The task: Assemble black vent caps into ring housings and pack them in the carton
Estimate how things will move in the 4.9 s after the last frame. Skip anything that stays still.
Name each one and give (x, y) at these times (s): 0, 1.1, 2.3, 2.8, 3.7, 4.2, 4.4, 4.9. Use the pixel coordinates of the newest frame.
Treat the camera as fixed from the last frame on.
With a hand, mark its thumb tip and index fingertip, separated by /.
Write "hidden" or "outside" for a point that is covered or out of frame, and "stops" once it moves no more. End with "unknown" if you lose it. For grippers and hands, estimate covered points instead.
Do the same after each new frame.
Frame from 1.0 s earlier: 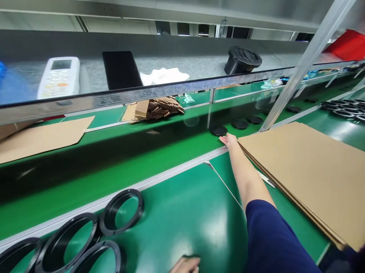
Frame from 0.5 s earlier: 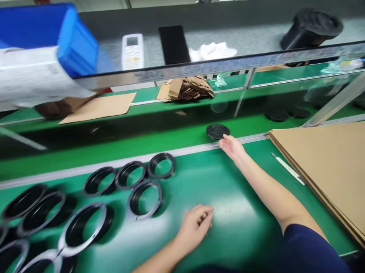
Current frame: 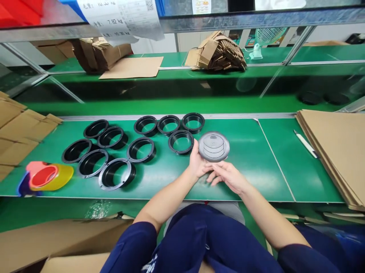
black round vent cap: (214, 146) (215, 148) (195, 119) (205, 127) (214, 129) stops
black round vent cap: (311, 98) (311, 98) (311, 98) (311, 98) (274, 98) (258, 99) (229, 116) (203, 143)
black ring housing: (193, 122) (193, 122) (193, 122) (204, 131) hidden hidden hidden hidden
left hand: (195, 140)/(217, 141) (199, 139)/(217, 141) (203, 143)/(218, 147) (208, 147)/(221, 154) (210, 148)/(217, 153) unknown
right hand: (213, 166)/(207, 171) (231, 144)/(219, 141) (191, 131)/(195, 112) (204, 128)/(205, 117) unknown

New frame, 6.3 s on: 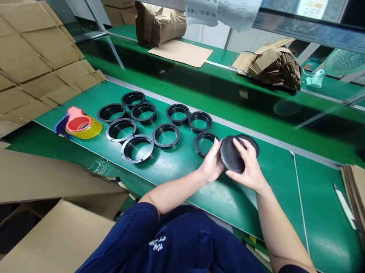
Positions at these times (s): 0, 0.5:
black round vent cap: (232, 155) (196, 144)
left hand: (215, 137)/(229, 137) (170, 131)/(168, 121)
right hand: (225, 169)/(235, 140) (199, 157)/(208, 137)

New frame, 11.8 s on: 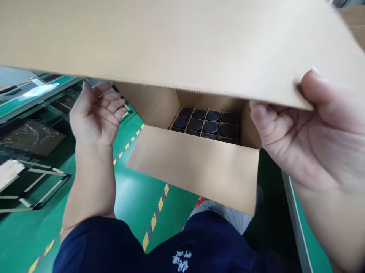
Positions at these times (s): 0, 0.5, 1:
flat cardboard sheet: (182, 46) (187, 75) (202, 107)
left hand: (87, 82)/(109, 85) (139, 104)/(137, 100) (137, 109)/(136, 107)
right hand: (290, 80)/(287, 63) (244, 87)/(226, 86) (222, 116)/(223, 113)

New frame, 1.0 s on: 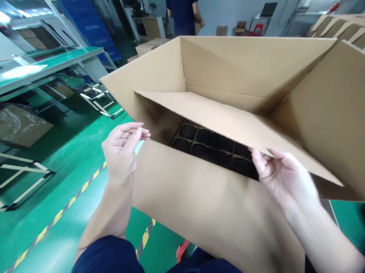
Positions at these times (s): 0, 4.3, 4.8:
flat cardboard sheet: (234, 129) (234, 151) hidden
cardboard divider grid: hidden (232, 104) (214, 136)
left hand: (143, 129)/(141, 125) (186, 128)/(182, 129) (185, 135)/(183, 131)
right hand: (267, 149)/(271, 147) (300, 103)/(284, 111) unknown

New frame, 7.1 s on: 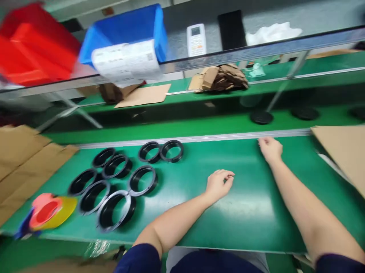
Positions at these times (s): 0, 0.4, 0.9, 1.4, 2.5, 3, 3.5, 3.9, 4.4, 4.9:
black round vent cap: (261, 118) (261, 118) (261, 118) (253, 117) (204, 168) (212, 173) (208, 174) (216, 177) (214, 175) (213, 175)
left hand: (230, 178)/(234, 177) (231, 179)/(236, 178) (238, 181)/(242, 178) (229, 178)/(235, 178) (195, 165)/(202, 152) (191, 159)/(214, 155) (192, 156)/(213, 155) (199, 158)/(217, 158) (198, 158)/(217, 159) (197, 158)/(214, 162)
right hand: (260, 140)/(259, 143) (262, 139)/(261, 141) (267, 138)/(266, 141) (260, 116)/(258, 119) (206, 188)/(205, 189) (223, 176)/(214, 167) (213, 193)/(205, 189) (223, 173)/(215, 167) (234, 161)/(221, 165) (234, 163)/(219, 162)

